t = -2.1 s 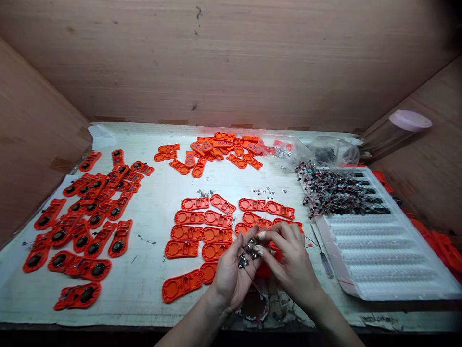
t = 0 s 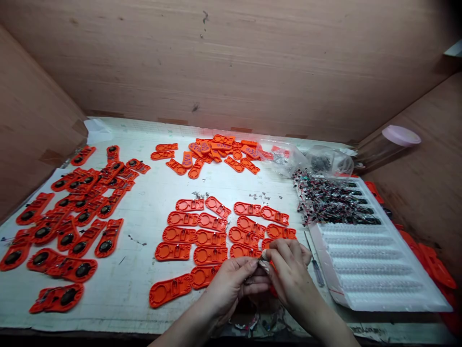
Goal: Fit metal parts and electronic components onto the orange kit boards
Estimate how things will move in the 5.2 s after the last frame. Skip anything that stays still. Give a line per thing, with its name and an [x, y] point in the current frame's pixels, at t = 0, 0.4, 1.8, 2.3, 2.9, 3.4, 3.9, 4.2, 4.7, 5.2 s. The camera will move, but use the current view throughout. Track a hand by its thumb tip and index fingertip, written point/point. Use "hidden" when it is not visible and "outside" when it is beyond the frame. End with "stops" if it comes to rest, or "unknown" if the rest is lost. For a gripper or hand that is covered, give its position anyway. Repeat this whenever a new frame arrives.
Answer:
handful of small metal parts: [248, 273] [248, 276] [227, 248] [227, 248] [229, 253] [235, 266] [235, 266] [235, 266] [233, 263] [233, 267]
left hand: [260, 259]/[268, 266] [256, 257]/[266, 261] [226, 233]/[234, 227] [227, 233]/[234, 227] [227, 234]/[240, 228] [233, 241]/[251, 237] [252, 253]/[256, 245] [242, 250]/[250, 243] [235, 249]/[241, 239] [235, 250]/[241, 239]
right hand: [270, 262]/[263, 262] [267, 258]/[263, 257] [252, 244]/[247, 246] [250, 241]/[246, 247] [266, 250]/[259, 243] [256, 255]/[250, 255] [260, 259]/[254, 253] [264, 261]/[262, 264] [264, 265]/[258, 266] [261, 270]/[254, 268]

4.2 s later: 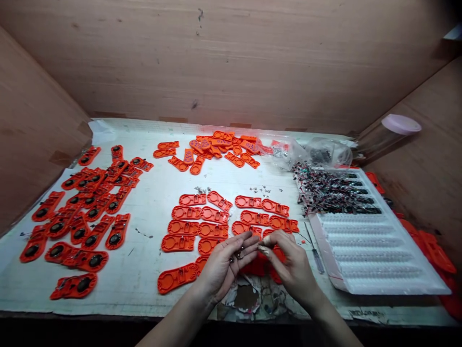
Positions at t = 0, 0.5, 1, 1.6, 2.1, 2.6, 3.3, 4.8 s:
left hand: [243, 239]/[250, 233] [236, 239]/[242, 230] [237, 240]/[242, 230] [238, 241]/[242, 231] [239, 241]/[242, 230] [238, 242]/[242, 231] [226, 239]/[248, 230] [255, 265]/[254, 274]
right hand: [264, 248]/[263, 251] [265, 254]/[259, 255] [262, 258]/[255, 257] [262, 255]/[258, 253] [264, 256]/[259, 249] [266, 273]/[256, 261] [258, 258]/[251, 251] [262, 268]/[261, 271]

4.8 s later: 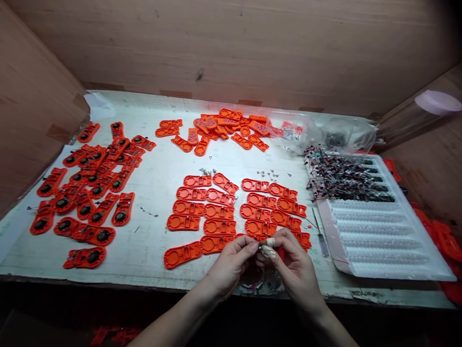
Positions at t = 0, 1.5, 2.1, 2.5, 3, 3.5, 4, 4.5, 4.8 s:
handful of small metal parts: hidden [234, 255] [206, 264] [201, 264] [196, 265] [191, 265] [194, 266] stops
left hand: [262, 245]/[260, 253] [233, 237]/[243, 230] [200, 239]/[220, 227] [209, 247]/[213, 248] [206, 253]/[208, 260] [186, 245]/[199, 236] [190, 246]/[200, 236] stops
right hand: [269, 248]/[267, 250] [264, 263]/[255, 255] [226, 254]/[220, 254] [219, 245]/[221, 251] [222, 268]/[212, 265] [224, 246]/[224, 249] [223, 253]/[220, 251] [227, 253]/[225, 253] [224, 249]/[223, 250]

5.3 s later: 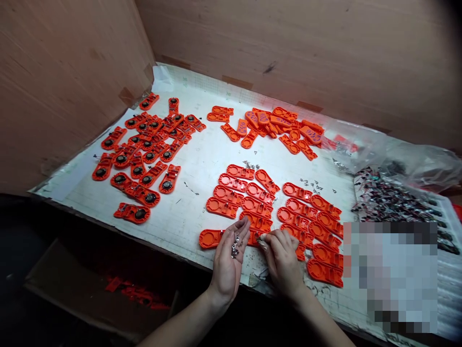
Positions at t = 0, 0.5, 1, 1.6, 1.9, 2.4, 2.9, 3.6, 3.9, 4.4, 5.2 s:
handful of small metal parts: [236, 246] [235, 247] [236, 245] [236, 247] [236, 247] [235, 248] [236, 249] [237, 249] [247, 250] [250, 256] [249, 261]
left hand: [233, 230]/[242, 223] [232, 230]/[242, 223] [232, 231]/[241, 223] [234, 231]/[242, 222] [234, 230]/[242, 223] [234, 232]/[242, 223] [234, 232]/[242, 223] [231, 228]/[245, 221] [238, 227]/[261, 221] [250, 234]/[268, 229] [255, 238]/[274, 240]
right hand: [265, 242]/[260, 242] [261, 243]/[257, 245] [261, 244]/[257, 245] [266, 240]/[261, 242] [264, 239]/[261, 244] [262, 245]/[257, 247] [261, 245]/[258, 246] [273, 258]/[265, 248] [269, 253]/[263, 251] [276, 258]/[272, 254] [279, 246]/[273, 242]

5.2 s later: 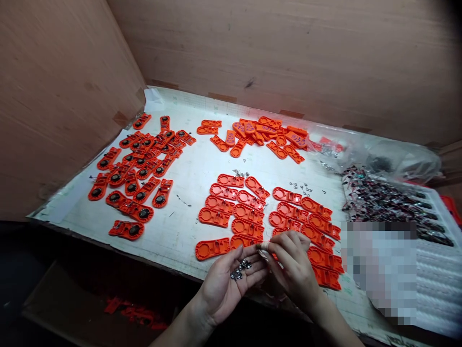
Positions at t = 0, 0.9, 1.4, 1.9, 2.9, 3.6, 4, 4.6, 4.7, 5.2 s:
handful of small metal parts: [240, 270] [229, 246] stops
left hand: [245, 246]/[263, 247] [225, 230]/[236, 220] stops
right hand: [268, 252]/[262, 249] [255, 232]/[253, 234] [256, 235]/[254, 236] [256, 232]/[254, 234] [256, 235]/[254, 235] [259, 232]/[258, 235] [256, 235]/[254, 239] [262, 236]/[257, 233] [259, 235]/[257, 233] [256, 236]/[251, 237]

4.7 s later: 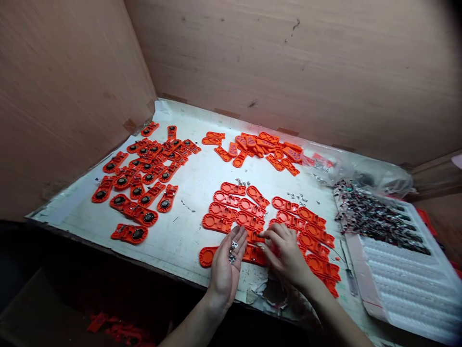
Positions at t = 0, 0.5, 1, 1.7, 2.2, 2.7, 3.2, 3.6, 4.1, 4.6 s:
handful of small metal parts: [233, 252] [232, 252] [234, 252] [242, 252] [245, 246] [233, 225] [234, 226] stops
left hand: [230, 236]/[238, 227] [230, 236]/[238, 227] [231, 237]/[240, 228] [239, 230]/[256, 226] [243, 225]/[262, 225] [229, 211]/[240, 205] [231, 213]/[242, 206] stops
right hand: [262, 241]/[259, 239] [258, 241]/[253, 243] [256, 258]/[247, 251] [256, 242]/[251, 241] [263, 236]/[259, 237] [261, 221]/[257, 222] [258, 222]/[254, 224] [256, 223]/[253, 231] [259, 226]/[256, 224] [259, 230]/[252, 228]

